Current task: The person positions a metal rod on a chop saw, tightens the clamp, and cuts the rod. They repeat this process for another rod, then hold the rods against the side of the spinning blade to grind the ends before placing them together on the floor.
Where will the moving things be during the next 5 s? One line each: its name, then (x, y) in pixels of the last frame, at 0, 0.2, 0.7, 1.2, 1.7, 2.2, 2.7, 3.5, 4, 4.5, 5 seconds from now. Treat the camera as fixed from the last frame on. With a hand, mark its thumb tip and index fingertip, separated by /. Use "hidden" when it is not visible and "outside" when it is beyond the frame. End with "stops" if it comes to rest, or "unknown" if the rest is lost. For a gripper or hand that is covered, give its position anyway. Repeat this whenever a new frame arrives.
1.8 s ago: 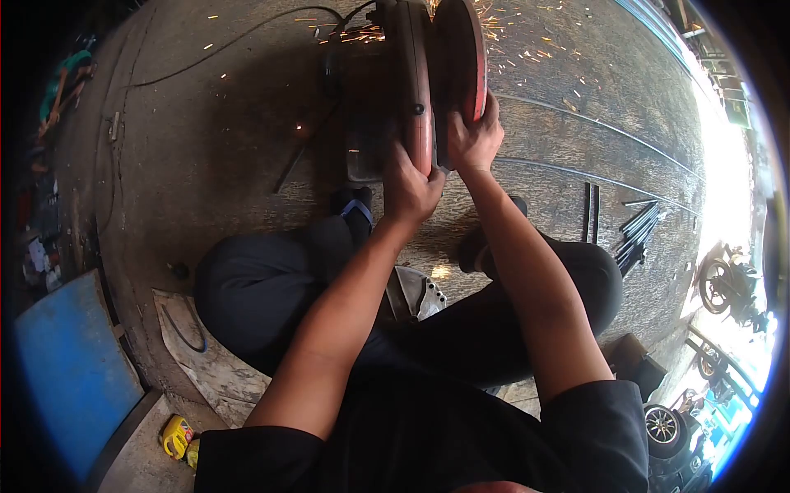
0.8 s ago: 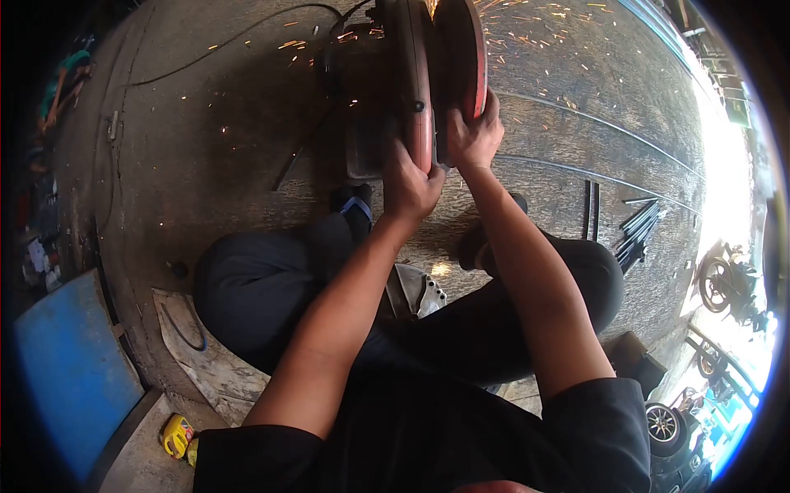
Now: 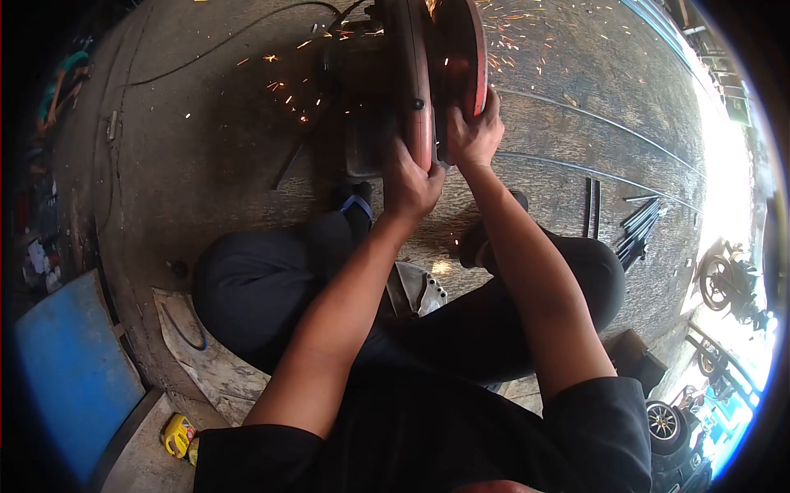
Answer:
right hand: (454, 103)/(484, 81) (454, 103)/(484, 81) (453, 104)/(483, 82) (453, 106)/(483, 83) (454, 106)/(484, 84) (453, 107)/(483, 84) (453, 108)/(483, 85) (453, 109)/(483, 86) (452, 110)/(481, 88) (451, 112)/(480, 90) (448, 118)/(477, 99)

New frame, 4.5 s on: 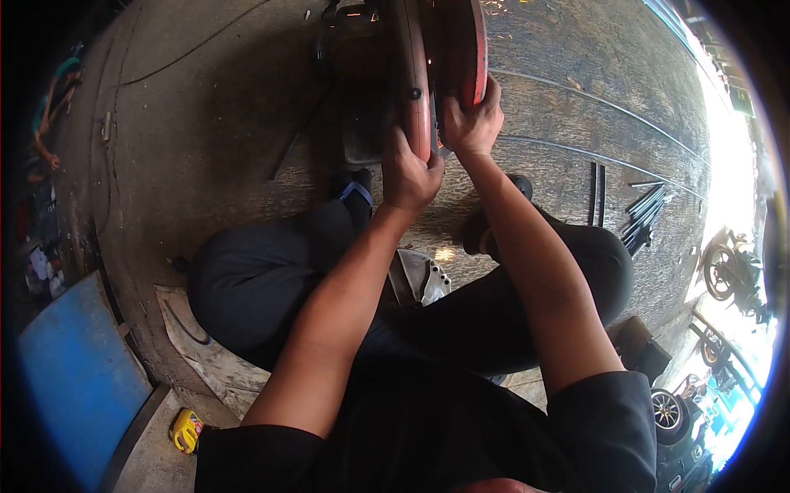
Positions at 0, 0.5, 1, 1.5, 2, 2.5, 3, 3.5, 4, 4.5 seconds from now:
red chop saw: (413, 65) (409, 64) (420, 46) (430, 40) (427, 43) (421, 40) stops
short metal rod: hidden hidden (327, 80) hidden hidden hidden (320, 76) (321, 67) (141, 87) outside
left hand: (434, 152)/(404, 116) (428, 157)/(400, 117) (453, 43)/(424, 22) (461, 0)/outside (461, 0)/outside (326, 46)/(324, 50) (336, 68)/(337, 77) (283, 67)/(291, 69) (96, 111)/(107, 109) outside
right hand: (451, 94)/(482, 71) (449, 101)/(478, 81) (516, 126)/(505, 125) (428, 159)/(416, 157) (386, 180)/(413, 180) (362, 199)/(377, 191) (358, 208)/(369, 198) (348, 188)/(349, 180) (198, 164)/(206, 135) outside

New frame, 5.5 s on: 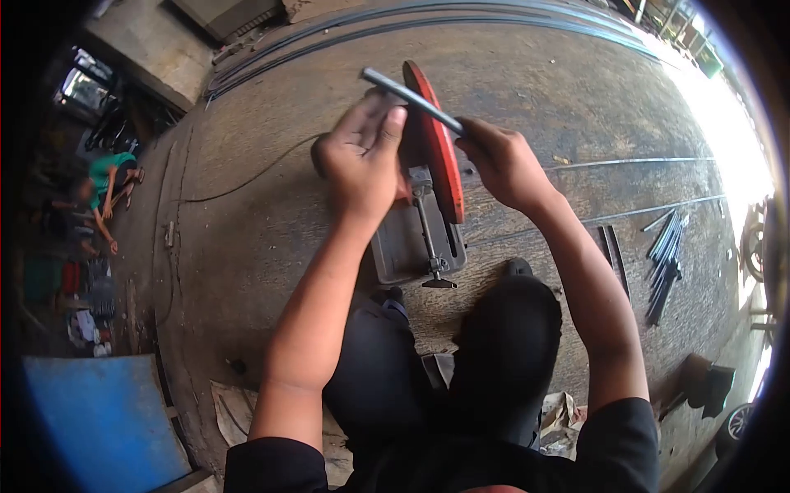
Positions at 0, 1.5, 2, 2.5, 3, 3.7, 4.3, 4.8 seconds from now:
red chop saw: (420, 179) (412, 165) stops
short metal rod: (444, 120) (478, 213) (478, 215) (477, 218) (473, 222) (470, 222) (472, 220) (475, 216)
left hand: (401, 116)/(387, 99) (387, 145)/(364, 128) (394, 144)/(372, 125) (388, 140)/(362, 126) (396, 141)/(373, 126) unknown
right hand: (462, 148)/(458, 129) (464, 204)/(465, 205) (465, 207)/(465, 209) (467, 207)/(463, 212) (464, 206)/(457, 223) (459, 209)/(458, 221) (460, 207)/(462, 217) (465, 209)/(464, 206)

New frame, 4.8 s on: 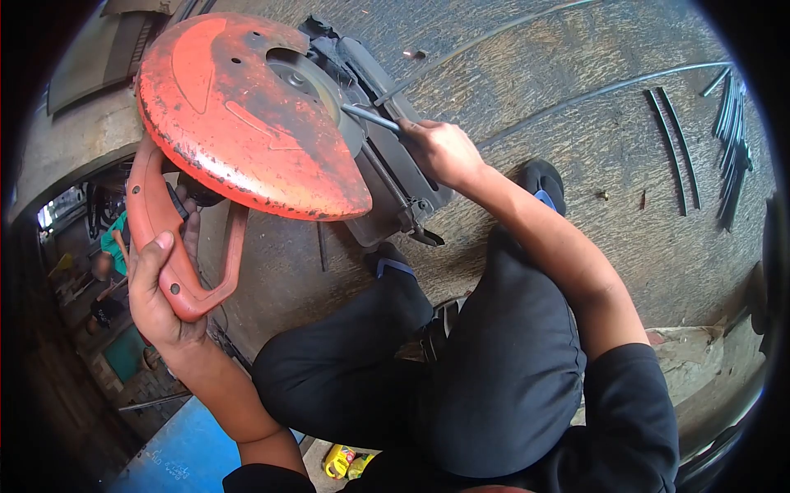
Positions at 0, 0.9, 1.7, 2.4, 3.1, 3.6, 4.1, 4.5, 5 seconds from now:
short metal rod: (428, 141) (427, 151) (429, 155) (423, 165) (428, 148) (424, 164) (427, 157) (432, 156) (422, 167)
right hand: (405, 140)/(407, 131) (404, 152)/(404, 145) (411, 138)/(406, 159) (396, 153)/(405, 168) (407, 145)/(407, 139) (402, 152)/(402, 170) (403, 151)/(400, 140) (414, 143)/(402, 155) (401, 158)/(399, 170)

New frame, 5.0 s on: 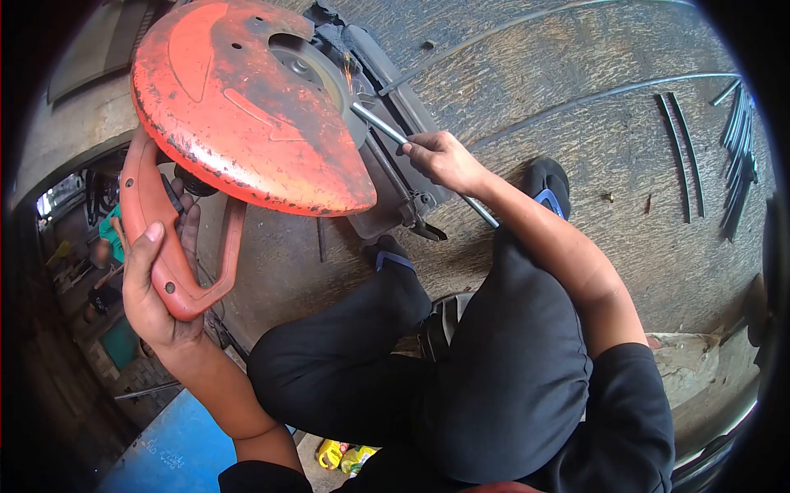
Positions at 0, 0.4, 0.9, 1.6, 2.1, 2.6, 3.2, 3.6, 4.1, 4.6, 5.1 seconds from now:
short metal rod: (427, 160) (430, 152) (466, 60) (448, 45) (452, 45) (436, 39) (457, 42) (443, 44) (476, 106) (444, 129) (451, 126)
right hand: (406, 150)/(403, 162) (410, 148)/(409, 137) (438, 77)/(419, 68) (421, 70)/(396, 63) (430, 70)/(403, 63) (407, 76)/(407, 73) (430, 74)/(412, 70) (420, 76)/(406, 73) (439, 99)/(439, 101) (434, 119)/(426, 142) (420, 111)/(437, 141)

